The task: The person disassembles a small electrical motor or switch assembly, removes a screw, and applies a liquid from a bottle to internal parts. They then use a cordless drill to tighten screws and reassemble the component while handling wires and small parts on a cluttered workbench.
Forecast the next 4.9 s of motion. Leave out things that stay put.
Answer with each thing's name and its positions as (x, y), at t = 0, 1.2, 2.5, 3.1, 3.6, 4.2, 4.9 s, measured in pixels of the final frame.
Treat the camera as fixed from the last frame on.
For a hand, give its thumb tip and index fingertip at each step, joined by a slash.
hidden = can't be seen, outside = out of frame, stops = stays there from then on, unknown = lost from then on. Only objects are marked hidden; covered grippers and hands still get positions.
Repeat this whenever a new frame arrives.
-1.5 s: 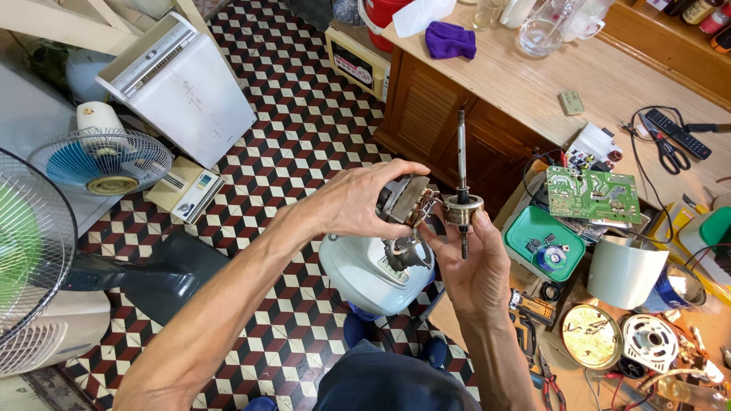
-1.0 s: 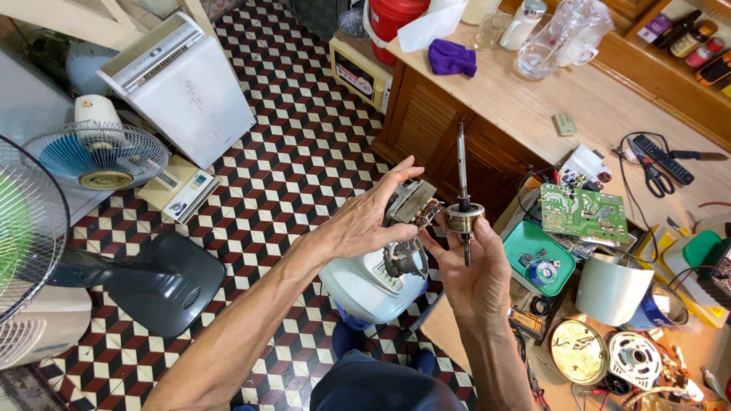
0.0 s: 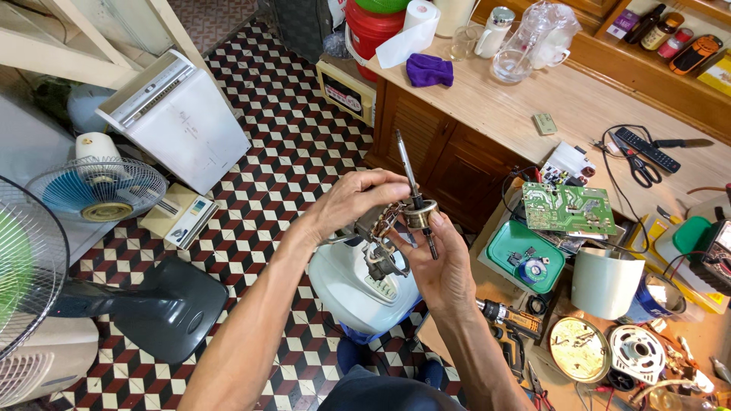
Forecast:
fan motor stator with copper windings: (379, 219) (373, 216) (369, 208) stops
motor rotor with long steel shaft: (420, 212) (416, 209) (411, 209) (418, 209) (419, 204) (419, 204) (455, 273)
left hand: (399, 191)/(408, 193) (403, 183)/(404, 186) (355, 131)/(367, 139) (347, 152)/(362, 165) (354, 165)/(369, 176) (367, 182)/(375, 184) (356, 175)/(360, 183)
right hand: (435, 218)/(421, 210) (431, 214)/(417, 208) (424, 213)/(416, 214) (432, 210)/(416, 207) (434, 206)/(421, 204) (436, 205)/(423, 202) (459, 273)/(454, 263)

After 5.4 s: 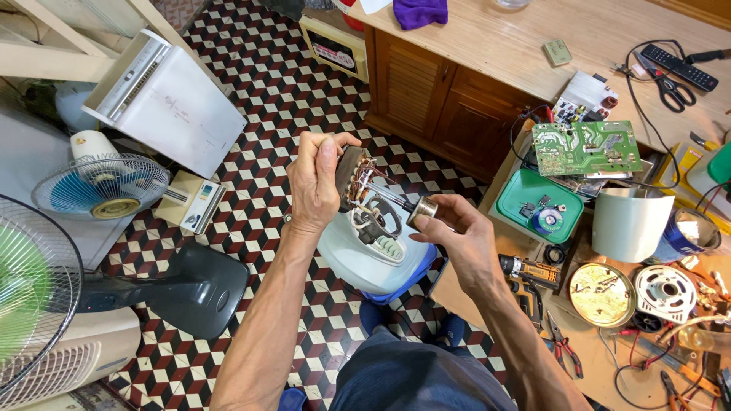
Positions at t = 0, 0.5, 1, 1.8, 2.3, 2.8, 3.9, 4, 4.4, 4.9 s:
motor rotor with long steel shaft: (423, 213) (404, 204) (405, 201) (403, 207) (406, 205) stops
right hand: (421, 220)/(424, 202) (404, 213)/(409, 192) (402, 212)/(408, 191) (401, 219)/(410, 196) (403, 218)/(414, 194) stops

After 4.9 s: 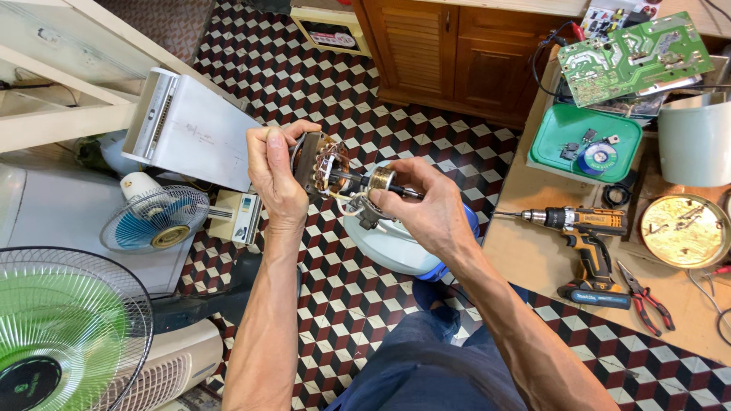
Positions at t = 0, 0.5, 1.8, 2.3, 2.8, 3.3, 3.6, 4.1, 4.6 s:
fan motor stator with copper windings: (316, 163) (295, 155) (329, 163) (329, 172) (310, 172) (311, 168) (305, 171) (313, 167) (315, 167)
motor rotor with long steel shaft: (380, 183) (354, 177) (356, 169) (349, 182) (335, 178) (333, 172) (326, 175) (349, 171) (344, 169)
left hand: (272, 134)/(287, 143) (234, 117)/(253, 132) (287, 134)/(303, 142) (284, 138)/(302, 148) (243, 133)/(270, 131) (271, 138)/(293, 145) (260, 134)/(280, 138) (268, 131)/(286, 135) (274, 130)/(291, 137)
right hand: (378, 196)/(389, 171) (353, 203)/(360, 156) (351, 193)/(371, 155) (329, 217)/(338, 138) (314, 214)/(332, 135) (312, 211)/(330, 117) (327, 210)/(343, 121) (412, 176)/(409, 173) (392, 178)/(395, 190)

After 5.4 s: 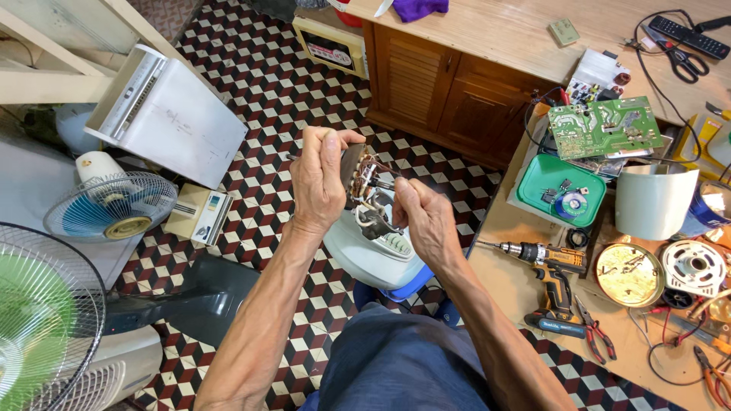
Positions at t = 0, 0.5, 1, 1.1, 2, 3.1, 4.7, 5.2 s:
fan motor stator with copper windings: (358, 176) (362, 176) (359, 176) (362, 176) (357, 177) (335, 178) hidden hidden
right hand: (400, 179)/(397, 209) (398, 174)/(395, 207) (394, 194)/(398, 194) (393, 192)/(398, 185) (396, 169)/(391, 204) (343, 155)/(338, 137) (660, 285)/(659, 290) (718, 294)/outside

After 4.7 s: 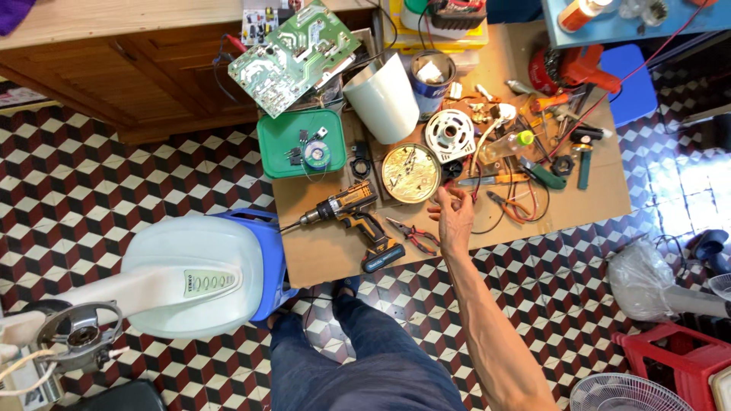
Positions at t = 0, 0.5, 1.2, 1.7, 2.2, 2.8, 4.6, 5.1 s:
clear plastic bottle with green cap: (504, 146) (509, 151) (437, 193) (123, 357) (121, 346) (143, 333) (473, 173) (518, 158)
right hand: (444, 188)/(451, 189) (491, 165)/(512, 171) (422, 198)/(430, 179) outside/(87, 362) (14, 409)/(65, 368) outside/(72, 364) (453, 174)/(476, 168) (501, 152)/(527, 150)

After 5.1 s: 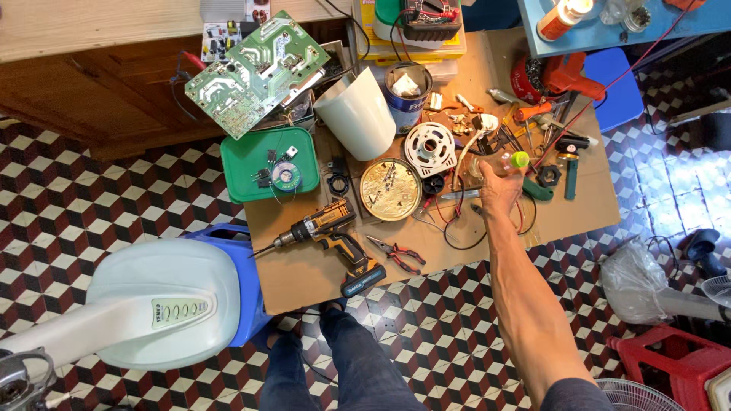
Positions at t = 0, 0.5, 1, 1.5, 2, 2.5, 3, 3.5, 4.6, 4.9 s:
clear plastic bottle with green cap: (498, 166) (502, 140) stops
right hand: (483, 164)/(507, 161) (452, 184)/(469, 167) outside outside outside outside outside outside outside outside

